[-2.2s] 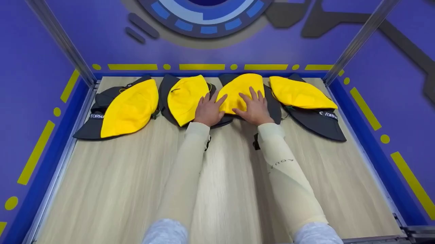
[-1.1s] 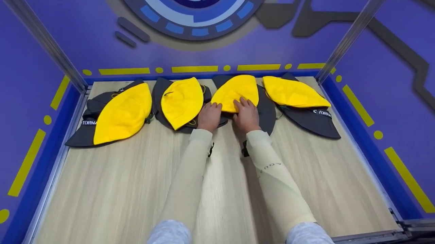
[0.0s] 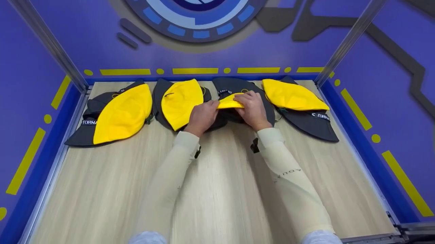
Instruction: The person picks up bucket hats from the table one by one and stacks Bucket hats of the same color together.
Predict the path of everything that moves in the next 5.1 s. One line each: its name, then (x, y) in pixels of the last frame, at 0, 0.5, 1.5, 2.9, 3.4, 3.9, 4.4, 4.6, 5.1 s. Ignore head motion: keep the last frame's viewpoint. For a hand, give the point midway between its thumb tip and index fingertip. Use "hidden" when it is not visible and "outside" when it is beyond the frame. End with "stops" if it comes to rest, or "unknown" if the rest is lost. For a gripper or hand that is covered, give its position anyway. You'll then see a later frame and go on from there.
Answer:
yellow bucket hat: (230, 102) (234, 99) (214, 102) (189, 125) (190, 149) (192, 157) stops
left hand: (222, 110) (213, 108) (186, 107) (156, 126) (161, 146) (169, 158) (172, 157) (172, 157) (176, 146)
right hand: (235, 104) (246, 98) (250, 109) (227, 127) (224, 145) (224, 152) (224, 153) (223, 153) (204, 150)

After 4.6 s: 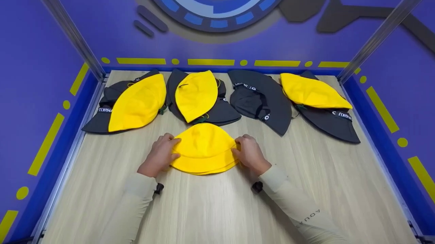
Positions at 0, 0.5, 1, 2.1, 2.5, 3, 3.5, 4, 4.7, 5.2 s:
yellow bucket hat: (196, 95) (196, 95) (196, 95) (199, 91) (200, 91) (201, 88) (207, 71) (212, 60) (225, 76) (229, 93)
left hand: (183, 149) (188, 138) (189, 117) (195, 101) (194, 99) (198, 96) (195, 87) (193, 75) (199, 87) (200, 101)
right hand: (235, 148) (216, 144) (202, 156) (203, 157) (204, 156) (203, 157) (203, 156) (203, 156) (215, 145) (264, 91)

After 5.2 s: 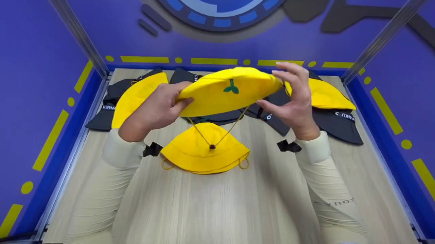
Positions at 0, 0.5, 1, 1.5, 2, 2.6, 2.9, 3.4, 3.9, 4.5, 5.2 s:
yellow bucket hat: (228, 91) (227, 104) (217, 96) (209, 121) (206, 138) (205, 147) stops
left hand: (201, 100) (201, 107) (186, 100) (183, 123) (181, 136) (183, 141) (183, 143) (194, 142) (222, 152) stops
right hand: (265, 91) (260, 111) (255, 105) (242, 127) (235, 138) (236, 146) (236, 147) (235, 144) (236, 144) (249, 134) (297, 105)

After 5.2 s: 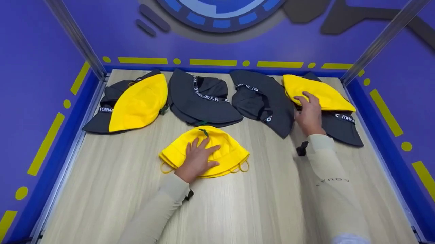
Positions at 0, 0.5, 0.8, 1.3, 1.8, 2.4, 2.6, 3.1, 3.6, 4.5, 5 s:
yellow bucket hat: (318, 94) (318, 94) (316, 92) (316, 92) (312, 85) (314, 80) (311, 80) (314, 66) (286, 85) (267, 92) (265, 98)
right hand: (297, 107) (321, 106) (324, 108) (326, 109) (331, 94) (338, 81) (337, 79) (347, 61) (319, 72) (301, 80) (293, 82)

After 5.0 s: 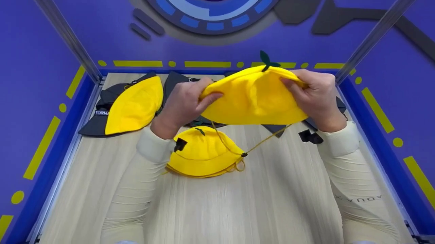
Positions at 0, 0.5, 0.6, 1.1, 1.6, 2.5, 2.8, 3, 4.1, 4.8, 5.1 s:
yellow bucket hat: (253, 96) (227, 94) (221, 96) (207, 115) (204, 135) (201, 150) stops
yellow bucket hat: (135, 106) (135, 106) (135, 106) (135, 106) (135, 106) (135, 106) (135, 106) (135, 106) (135, 106) (141, 99) (140, 99)
left hand: (220, 96) (189, 90) (185, 93) (177, 114) (175, 134) (174, 150) (174, 150) (173, 147) (160, 126) (140, 120) (136, 118)
right hand: (283, 81) (268, 98) (264, 100) (247, 116) (239, 133) (235, 146) (234, 144) (224, 140) unknown

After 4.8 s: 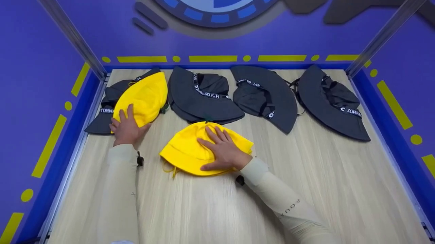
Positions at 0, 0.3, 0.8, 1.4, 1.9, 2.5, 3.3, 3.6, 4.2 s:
yellow bucket hat: (141, 100) (141, 99) (141, 97) (141, 95) (137, 89) (156, 74) (187, 51) (199, 58) (206, 59)
left hand: (145, 117) (141, 115) (137, 116) (127, 115) (121, 109) (131, 90) (150, 67) (159, 73) (163, 74)

